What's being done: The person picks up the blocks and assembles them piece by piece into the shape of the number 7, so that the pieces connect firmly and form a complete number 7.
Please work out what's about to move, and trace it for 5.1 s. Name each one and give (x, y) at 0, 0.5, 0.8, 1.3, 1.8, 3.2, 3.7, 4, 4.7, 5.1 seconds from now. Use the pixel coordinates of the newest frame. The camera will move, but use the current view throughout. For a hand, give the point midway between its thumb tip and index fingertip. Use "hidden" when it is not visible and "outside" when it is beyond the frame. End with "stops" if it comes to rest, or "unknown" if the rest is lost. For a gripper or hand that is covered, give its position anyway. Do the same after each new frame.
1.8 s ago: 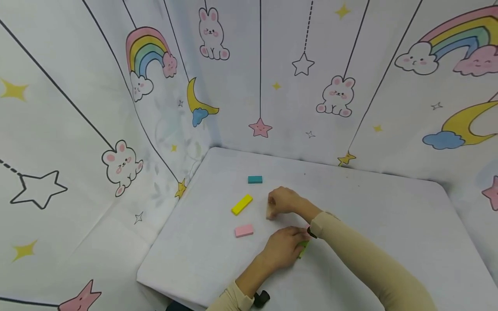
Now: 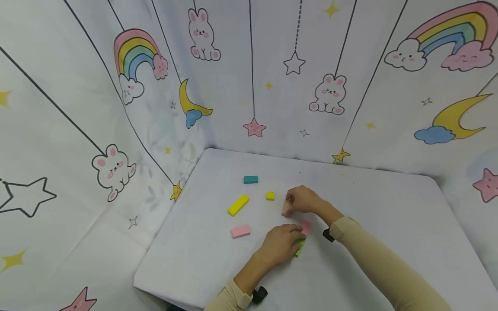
natural wood block: (287, 207) (295, 207) (299, 207) (304, 208) (309, 209) (313, 213) stops
right hand: (288, 208) (296, 207) (300, 207) (307, 208) (311, 209) (314, 214) stops

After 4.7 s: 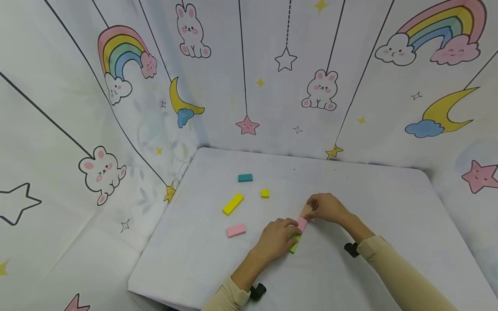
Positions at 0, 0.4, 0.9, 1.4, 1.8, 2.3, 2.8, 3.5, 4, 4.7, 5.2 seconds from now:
left hand: (301, 238) (301, 237) (301, 237) (303, 233) (305, 231) (303, 230) (303, 229) (303, 230) (302, 230) (299, 234) (291, 239)
right hand: (308, 212) (308, 212) (309, 212) (309, 211) (309, 212) (308, 212) (308, 210) (292, 195) (267, 191) (241, 194) (231, 203)

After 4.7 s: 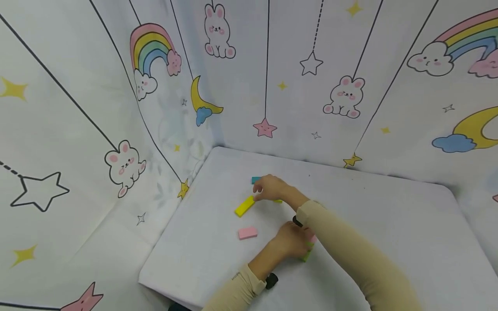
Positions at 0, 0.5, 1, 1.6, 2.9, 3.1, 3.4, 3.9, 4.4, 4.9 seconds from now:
long yellow block: (245, 206) (243, 208) (242, 208) (240, 208) (255, 199) (257, 197) (260, 195) (263, 192) (268, 189) (273, 187)
right hand: (256, 197) (245, 205) (245, 208) (243, 210) (258, 201) (261, 200) (264, 196) (267, 192) (272, 188) (277, 187)

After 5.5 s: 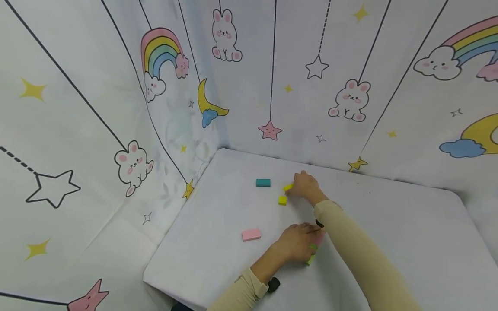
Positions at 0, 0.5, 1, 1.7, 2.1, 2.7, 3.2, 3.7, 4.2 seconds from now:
long yellow block: (289, 187) (298, 188) (306, 190) (320, 196) (324, 199) (327, 202) (330, 204) (331, 207) (333, 207)
right hand: (293, 188) (302, 191) (308, 192) (321, 198) (324, 200) (328, 203) (330, 206) (332, 208) (334, 209)

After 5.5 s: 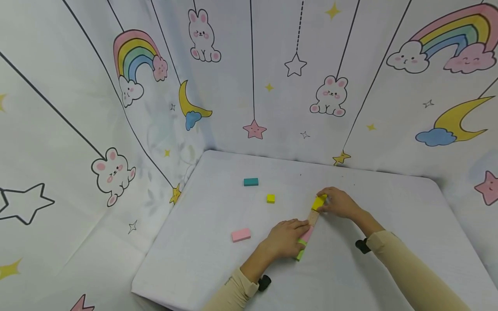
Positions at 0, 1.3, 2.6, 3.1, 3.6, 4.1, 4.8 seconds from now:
right hand: (320, 204) (320, 205) (320, 205) (320, 204) (320, 203) (317, 194) (297, 192)

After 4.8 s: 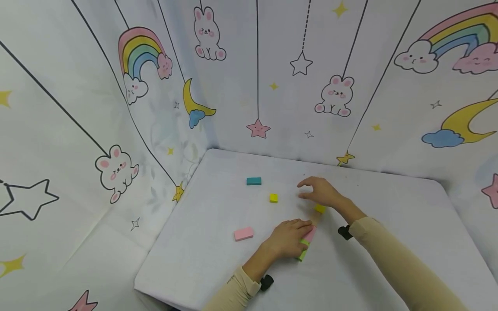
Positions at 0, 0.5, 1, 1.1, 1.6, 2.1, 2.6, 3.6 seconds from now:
small yellow cube: (274, 198) (274, 198) (274, 198) (273, 198) (272, 198) (275, 197) (279, 195) (289, 191)
right hand: (301, 192) (281, 195) (275, 199) (275, 200) (275, 200) (277, 199) (282, 196) (291, 191)

